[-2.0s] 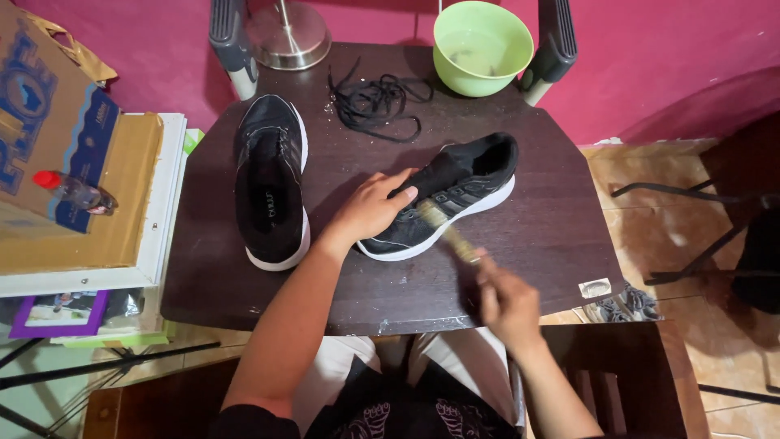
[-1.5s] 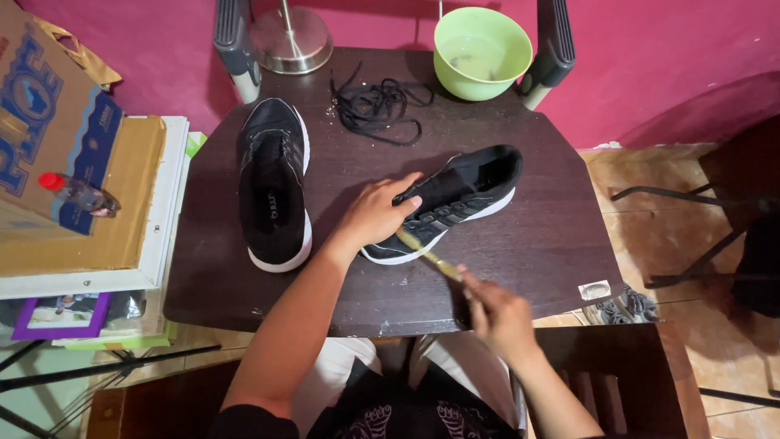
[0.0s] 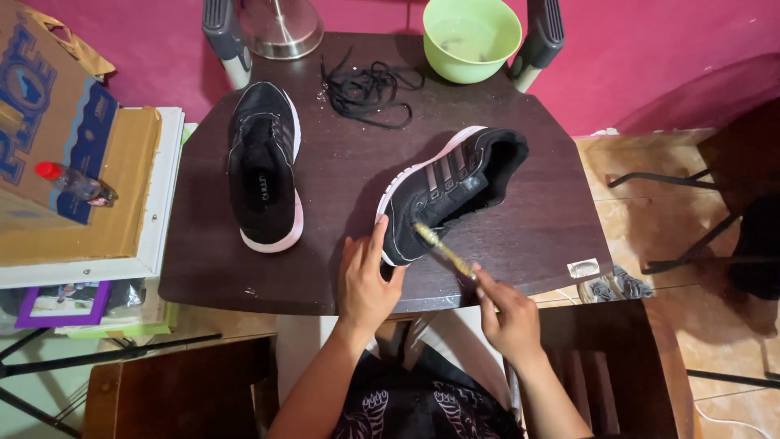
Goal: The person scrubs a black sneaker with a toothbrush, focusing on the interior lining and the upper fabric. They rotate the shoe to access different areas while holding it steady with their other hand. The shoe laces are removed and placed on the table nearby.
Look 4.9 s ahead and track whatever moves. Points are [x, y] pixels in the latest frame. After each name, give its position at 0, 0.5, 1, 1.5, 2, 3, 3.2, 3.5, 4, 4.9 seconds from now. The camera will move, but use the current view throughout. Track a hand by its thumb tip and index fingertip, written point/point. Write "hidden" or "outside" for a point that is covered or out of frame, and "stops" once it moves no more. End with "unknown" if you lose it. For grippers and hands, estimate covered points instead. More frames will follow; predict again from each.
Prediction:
black sneaker with white sole: [448, 189] [448, 189] [446, 188] [447, 190] [446, 189] [445, 182] [443, 181] [444, 183] [436, 176] [439, 190]
yellow toothbrush: [450, 255] [453, 247] [458, 252] [444, 259] [451, 252] [477, 234] [473, 236] [476, 239] [472, 245] [479, 254]
left hand: [401, 262]/[384, 218] [404, 262]/[381, 216] [405, 260]/[380, 215] [406, 262]/[381, 215] [407, 263]/[379, 215] [403, 258]/[371, 209] [402, 258]/[370, 209] [406, 259]/[372, 209] [414, 262]/[369, 209] [416, 279]/[399, 246]
right hand: [482, 293]/[476, 268] [476, 290]/[472, 267] [479, 294]/[476, 275] [469, 299]/[463, 280] [477, 294]/[473, 274] [487, 273]/[487, 251] [485, 275]/[485, 255] [487, 279]/[486, 256] [484, 281]/[485, 260] [504, 296]/[498, 270]

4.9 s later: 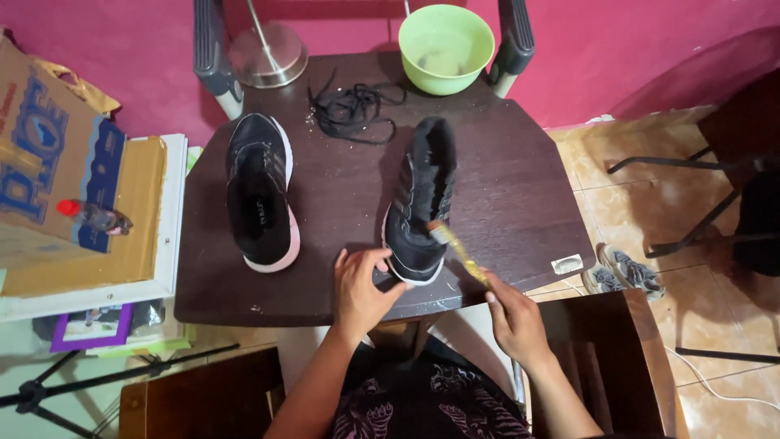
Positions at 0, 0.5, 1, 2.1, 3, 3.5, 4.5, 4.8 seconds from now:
yellow toothbrush: [464, 259] [458, 256] [490, 249] [465, 247] [468, 230] [464, 223] [478, 232] [483, 224]
left hand: [407, 285]/[388, 257] [420, 289]/[401, 258] [414, 287]/[407, 260] [428, 283]/[434, 263] [415, 204]/[386, 207] [409, 210]/[400, 177] [407, 221]/[387, 158] [414, 217]/[399, 159]
right hand: [489, 297]/[483, 272] [486, 291]/[479, 273] [493, 273]/[488, 263] [489, 270]/[479, 255] [494, 279]/[484, 254] [485, 263]/[472, 236] [490, 282]/[484, 258] [511, 266]/[494, 245]

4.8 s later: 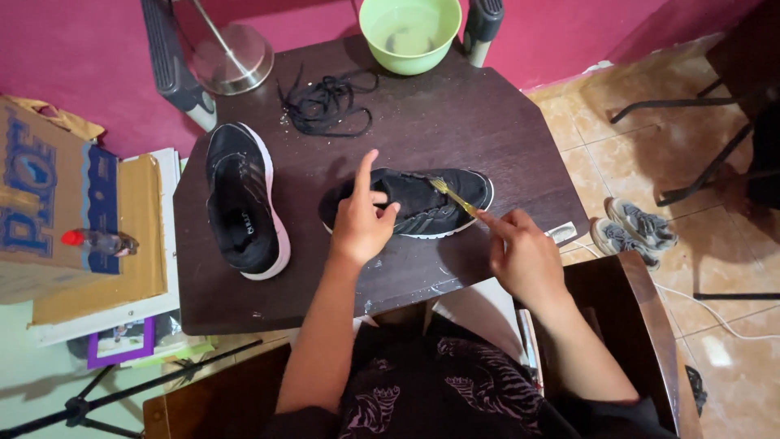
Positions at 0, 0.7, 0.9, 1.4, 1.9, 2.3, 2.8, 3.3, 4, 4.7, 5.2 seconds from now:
black sneaker with white sole: [408, 204] [408, 222] [406, 224] [407, 219] [410, 218] [409, 219] [412, 218] [413, 220] [424, 214] [422, 211] [410, 217]
yellow toothbrush: [466, 206] [444, 209] [434, 209] [437, 212] [459, 216] [478, 213] [475, 221] [468, 194] [429, 220] [442, 225] [449, 227]
left hand: [393, 209]/[371, 152] [379, 194]/[409, 142] [392, 188]/[419, 145] [393, 187]/[417, 138] [394, 188]/[414, 139] [395, 192]/[419, 146] [396, 192]/[429, 161] [392, 205]/[423, 149] [397, 216]/[407, 139] [404, 213]/[389, 133] [404, 236]/[370, 176]
right hand: [498, 244]/[480, 226] [490, 222]/[471, 211] [478, 221]/[462, 215] [476, 221]/[455, 215] [504, 220]/[487, 215] [521, 213]/[500, 206] [518, 213]/[493, 209] [518, 203]/[500, 198] [455, 291]/[444, 233] [470, 282]/[451, 247] [485, 288]/[459, 245]

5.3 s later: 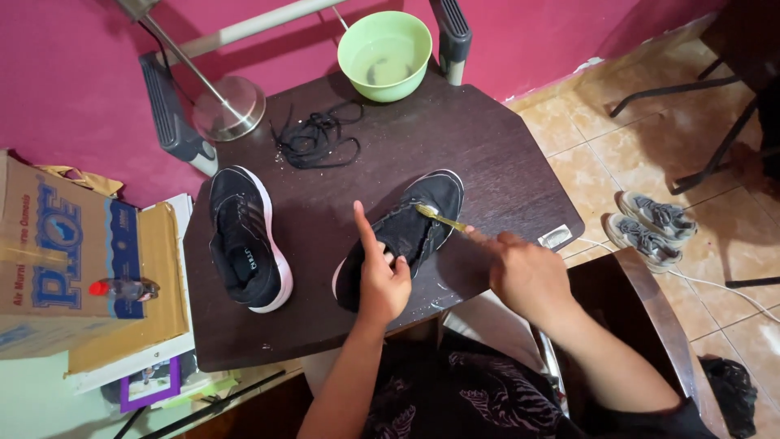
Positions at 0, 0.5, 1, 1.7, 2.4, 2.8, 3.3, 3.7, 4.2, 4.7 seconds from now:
black sneaker with white sole: [400, 239] [398, 238] [397, 237] [395, 238] [376, 240] [374, 252] [367, 260] stops
yellow toothbrush: [452, 223] [452, 231] [449, 218] [504, 188] [479, 217] [415, 253] [391, 232] [371, 238] [382, 231] [393, 223]
left hand: [398, 259]/[355, 209] [395, 255]/[352, 205] [391, 252]/[347, 204] [353, 258]/[378, 214] [335, 202]/[329, 205] [353, 229]/[346, 231] [359, 244]/[355, 209] [359, 247]/[350, 214] [357, 242]/[348, 209] [364, 240]/[353, 210]
right hand: [496, 267]/[478, 249] [495, 271]/[480, 264] [496, 250]/[482, 246] [524, 224]/[520, 196] [505, 243]/[501, 228] [419, 261]/[418, 255] [400, 227]/[397, 227] [375, 235]/[373, 241] [387, 229]/[390, 226] [398, 220]/[407, 218]

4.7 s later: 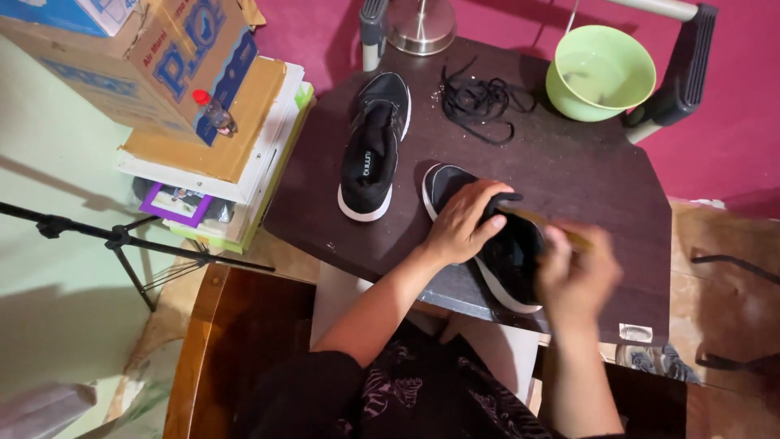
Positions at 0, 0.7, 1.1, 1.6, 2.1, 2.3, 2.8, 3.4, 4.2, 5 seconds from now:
yellow toothbrush: [542, 223] [554, 233] [525, 233] [533, 238] [528, 247] [527, 247] [516, 245] [544, 246] [522, 245] [564, 236]
left hand: [505, 220]/[512, 188] [496, 222]/[513, 194] [502, 211]/[519, 200] [506, 209]/[512, 198] [511, 223]/[504, 196] [507, 227]/[501, 196] [497, 219]/[490, 188] [496, 226]/[491, 200] [500, 231]/[495, 201] [514, 256]/[505, 219]
right hand: [552, 225]/[559, 228] [567, 238]/[569, 233] [519, 234]/[519, 224] [541, 249]/[534, 235] [531, 252]/[521, 241] [536, 254]/[527, 244] [526, 249]/[517, 243] [560, 257]/[555, 246] [528, 250]/[519, 240] [592, 240]/[580, 230]

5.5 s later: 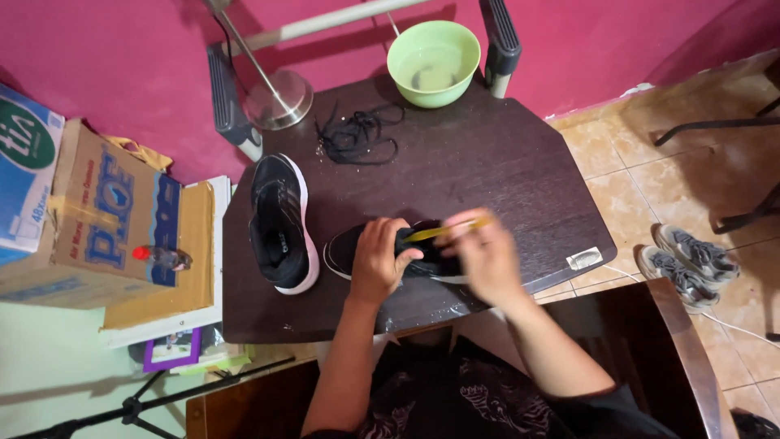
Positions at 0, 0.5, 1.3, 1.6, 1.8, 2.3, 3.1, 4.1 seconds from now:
black sneaker with white sole: [406, 251] [405, 252] [406, 252] [403, 252] [404, 253] [403, 251] [407, 253] [388, 231]
yellow toothbrush: [444, 230] [429, 236] [544, 205] [535, 203] [535, 204] [534, 205] [532, 206] [545, 174]
left hand: [424, 257]/[407, 226] [424, 257]/[406, 233] [384, 257]/[385, 232] [386, 255]/[387, 235] [387, 257]/[393, 244] [380, 257]/[387, 247] [368, 278]/[363, 237] [349, 292]/[359, 255]
right hand: [459, 227]/[449, 224] [437, 235]/[430, 228] [590, 204]/[578, 197] [581, 198]/[570, 193] [581, 199]/[570, 193] [580, 200]/[569, 194] [576, 197]/[566, 192] [546, 215]/[557, 209]

